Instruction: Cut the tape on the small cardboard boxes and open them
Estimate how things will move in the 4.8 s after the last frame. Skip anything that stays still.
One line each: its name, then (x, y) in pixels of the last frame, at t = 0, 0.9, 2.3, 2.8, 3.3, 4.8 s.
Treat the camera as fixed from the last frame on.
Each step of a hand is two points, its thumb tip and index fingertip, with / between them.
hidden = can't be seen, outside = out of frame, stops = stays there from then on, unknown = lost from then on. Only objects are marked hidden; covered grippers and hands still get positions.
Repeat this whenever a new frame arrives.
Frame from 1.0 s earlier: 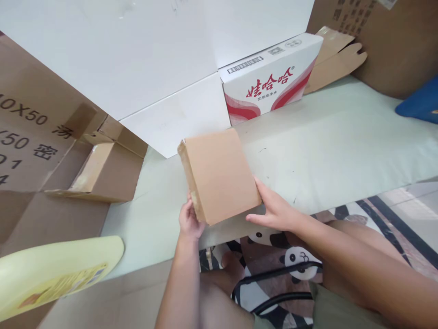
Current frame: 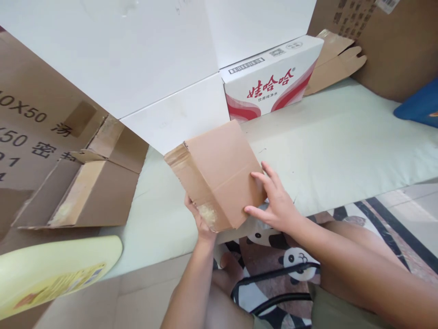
small brown cardboard box: (219, 175) (222, 167) (212, 175) (205, 179) hidden (208, 180)
white utility knife: (260, 195) (260, 195) (253, 179) (266, 171) (261, 167) (255, 182)
left hand: (210, 205)/(191, 188) (223, 205)/(224, 203) (193, 205)/(189, 193) (167, 198)/(172, 193) unknown
right hand: (244, 206)/(250, 173) (268, 182)/(266, 173) (253, 187)/(253, 177) (269, 179)/(266, 181) (266, 173)/(257, 165) (255, 186)/(250, 183)

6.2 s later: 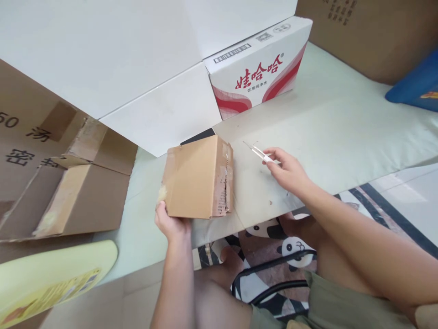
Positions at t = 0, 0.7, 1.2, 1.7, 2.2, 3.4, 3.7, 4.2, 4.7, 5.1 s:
white utility knife: (263, 155) (249, 168) (251, 166) (246, 172) (243, 189) (243, 199) (243, 205) (257, 185) (245, 169) (242, 169)
left hand: (163, 201)/(167, 199) (168, 200)/(172, 199) (168, 199)/(171, 198) (169, 199)/(172, 199) (168, 199)/(173, 200) (168, 199)/(172, 200) (167, 200)/(171, 201) (163, 200)/(167, 203) (168, 198)/(174, 196) (170, 196)/(176, 193)
right hand: (266, 164)/(259, 157) (251, 173)/(240, 164) (254, 173)/(243, 164) (251, 178)/(240, 167) (245, 191)/(231, 182) (248, 207)/(243, 203) (247, 213)/(242, 208) (265, 190)/(261, 189) (252, 183)/(245, 180) (237, 207)/(231, 191)

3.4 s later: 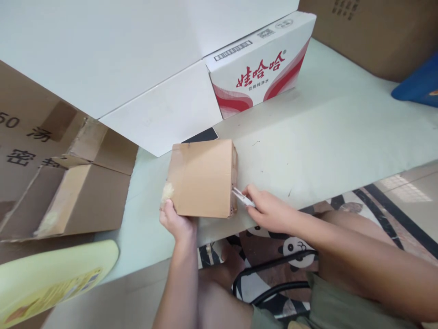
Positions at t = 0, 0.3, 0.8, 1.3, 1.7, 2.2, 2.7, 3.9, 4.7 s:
small brown cardboard box: (202, 178) (202, 180) (198, 175) (202, 176) (201, 172) (201, 173) (196, 170) (206, 168) (204, 168)
white utility knife: (244, 199) (244, 206) (258, 186) (247, 169) (243, 169) stops
left hand: (169, 200)/(172, 200) (168, 200)/(171, 201) (163, 201)/(167, 203) (169, 198)/(175, 196) (170, 196)/(176, 193) (170, 197)/(176, 195) (162, 198)/(167, 192) (173, 196)/(179, 188) (169, 198)/(175, 190)
right hand: (249, 208)/(244, 203) (248, 214)/(243, 209) (267, 191)/(262, 190) (254, 183)/(247, 181) (238, 208)/(232, 192) (237, 204)/(237, 199) (240, 192)/(238, 189) (243, 188)/(240, 187) (260, 177)/(254, 186)

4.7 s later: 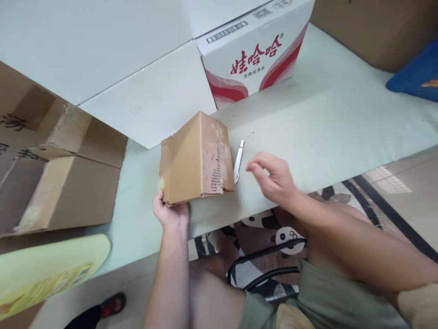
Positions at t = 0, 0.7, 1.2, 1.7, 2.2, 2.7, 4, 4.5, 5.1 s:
white utility knife: (238, 162) (238, 162) (238, 162) (247, 146) (248, 145) (245, 144) (239, 141) (236, 134) (247, 135)
left hand: (161, 190)/(167, 182) (162, 189)/(168, 179) (161, 189)/(168, 181) (161, 190)/(167, 183) (164, 187)/(170, 180) (170, 188)/(173, 183) (166, 188)/(172, 183) (167, 187)/(171, 183) (162, 187)/(167, 182)

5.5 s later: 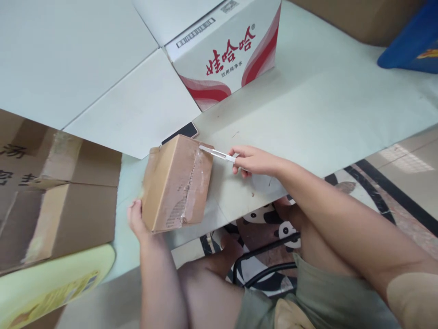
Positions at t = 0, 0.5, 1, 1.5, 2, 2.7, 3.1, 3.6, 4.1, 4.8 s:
small brown cardboard box: (183, 177) (182, 188) (186, 186) stops
white utility knife: (223, 156) (224, 164) (219, 161) (221, 166) (218, 169) (218, 166) (218, 165) (217, 170) (217, 178) (218, 192)
right hand: (233, 166)/(228, 162) (226, 168)/(228, 174) (220, 163)/(216, 168) (220, 167)/(214, 171) (218, 170)/(211, 172) (217, 166)/(210, 168) (216, 167)/(210, 171) (215, 172)/(210, 177) (216, 179)/(210, 186) (217, 192)/(212, 197)

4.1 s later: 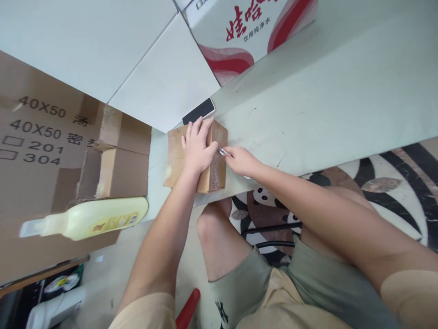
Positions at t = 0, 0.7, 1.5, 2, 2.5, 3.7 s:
small brown cardboard box: (197, 157) (197, 157) (196, 157) (198, 156) (197, 155) (163, 126)
white utility knife: (227, 154) (226, 166) (228, 177) (233, 181) (235, 187) (264, 147)
left hand: (213, 146)/(214, 119) (213, 145)/(213, 119) (213, 143)/(212, 119) (215, 144)/(214, 120) (216, 140)/(213, 119) (131, 167)/(148, 159)
right hand: (225, 154)/(220, 160) (224, 165)/(220, 170) (225, 178)/(224, 183) (234, 183)/(233, 188) (236, 193)/(234, 196) (250, 149)/(243, 147)

